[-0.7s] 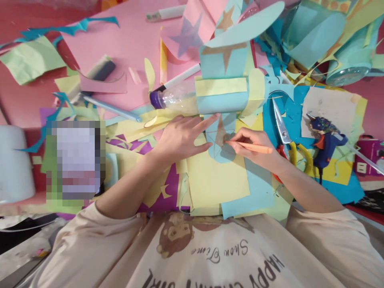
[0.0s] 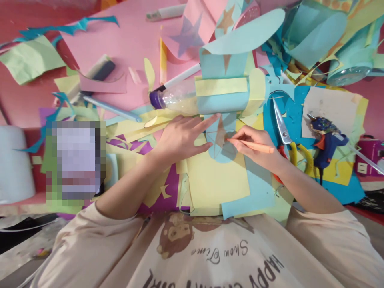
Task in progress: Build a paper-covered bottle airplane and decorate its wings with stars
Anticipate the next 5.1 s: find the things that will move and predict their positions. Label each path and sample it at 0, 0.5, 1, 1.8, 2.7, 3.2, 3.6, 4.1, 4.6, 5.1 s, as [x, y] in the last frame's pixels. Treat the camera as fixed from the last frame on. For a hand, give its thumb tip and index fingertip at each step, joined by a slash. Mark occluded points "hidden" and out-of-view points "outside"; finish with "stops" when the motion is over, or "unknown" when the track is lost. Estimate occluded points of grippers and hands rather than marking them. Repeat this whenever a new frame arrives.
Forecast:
orange marker pen: [251, 145] [253, 144] [249, 147] [251, 147] [240, 151] [241, 158] [242, 156] [241, 150] [242, 152] [242, 156]
right hand: [231, 144]/[235, 145] [233, 141]/[237, 144] [229, 148]/[233, 148] [230, 145]/[236, 147] [226, 153]/[223, 150] [225, 160]/[224, 159] [225, 159]/[225, 159] [226, 153]/[225, 150] [226, 156]/[225, 154] [225, 159]/[227, 159]

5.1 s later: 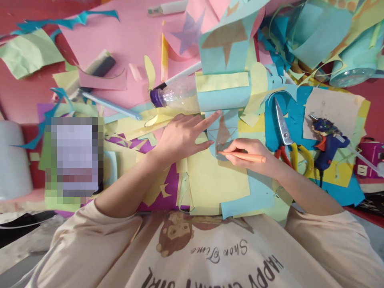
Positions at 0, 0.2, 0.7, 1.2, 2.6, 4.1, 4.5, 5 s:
orange marker pen: [242, 156] [242, 158] [244, 152] [244, 153] [246, 154] [251, 149] stops
right hand: [226, 159]/[227, 159] [225, 161]/[227, 162] [227, 154]/[228, 154] [227, 156]/[230, 156] [228, 157]/[231, 157] [231, 149]/[232, 150] stops

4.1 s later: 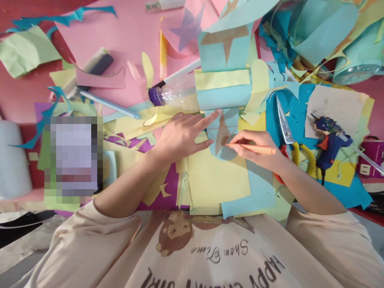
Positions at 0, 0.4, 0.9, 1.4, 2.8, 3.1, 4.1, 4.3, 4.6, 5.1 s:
orange marker pen: [251, 148] [252, 147] [253, 146] [253, 145] [252, 137] [255, 134] stops
right hand: [231, 148]/[232, 149] [232, 148]/[233, 151] [233, 147]/[235, 151] [233, 145]/[235, 148] [228, 139]/[236, 147] [232, 138]/[242, 146] [235, 134]/[236, 143] [232, 135]/[234, 144] [233, 140]/[238, 149] [233, 135]/[236, 142]

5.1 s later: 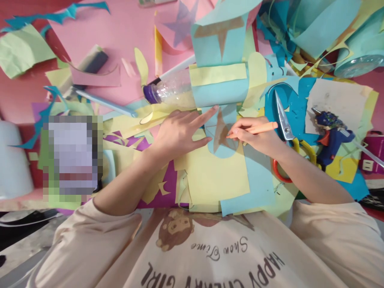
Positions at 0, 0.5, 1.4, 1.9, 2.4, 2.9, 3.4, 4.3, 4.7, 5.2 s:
right hand: [231, 132]/[234, 139] [232, 139]/[239, 146] [234, 131]/[237, 139] [231, 134]/[237, 143] [236, 133]/[243, 142] [231, 130]/[240, 141] [235, 137]/[245, 146] [235, 135]/[246, 144] [236, 128]/[242, 141] [232, 125]/[241, 140]

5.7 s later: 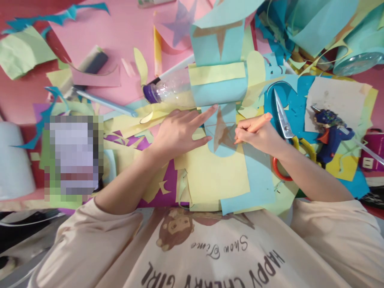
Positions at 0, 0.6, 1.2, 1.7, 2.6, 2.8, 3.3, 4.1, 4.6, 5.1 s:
right hand: [234, 131]/[248, 142] [231, 123]/[239, 138] [234, 129]/[243, 140] [231, 121]/[239, 135] [233, 120]/[241, 134] [232, 122]/[243, 136] [234, 122]/[241, 135] [239, 125]/[238, 125] [234, 127]/[233, 128] [234, 128]/[235, 129]

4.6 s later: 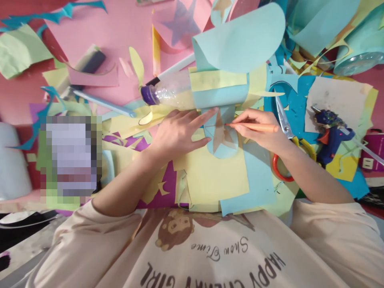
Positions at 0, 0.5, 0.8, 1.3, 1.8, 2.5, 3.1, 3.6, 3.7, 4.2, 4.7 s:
right hand: [234, 128]/[233, 128] [234, 128]/[235, 130] [235, 128]/[236, 131] [236, 131]/[237, 133] [237, 128]/[238, 131] [237, 130]/[238, 132] [237, 128]/[240, 131] [238, 130]/[241, 133] stops

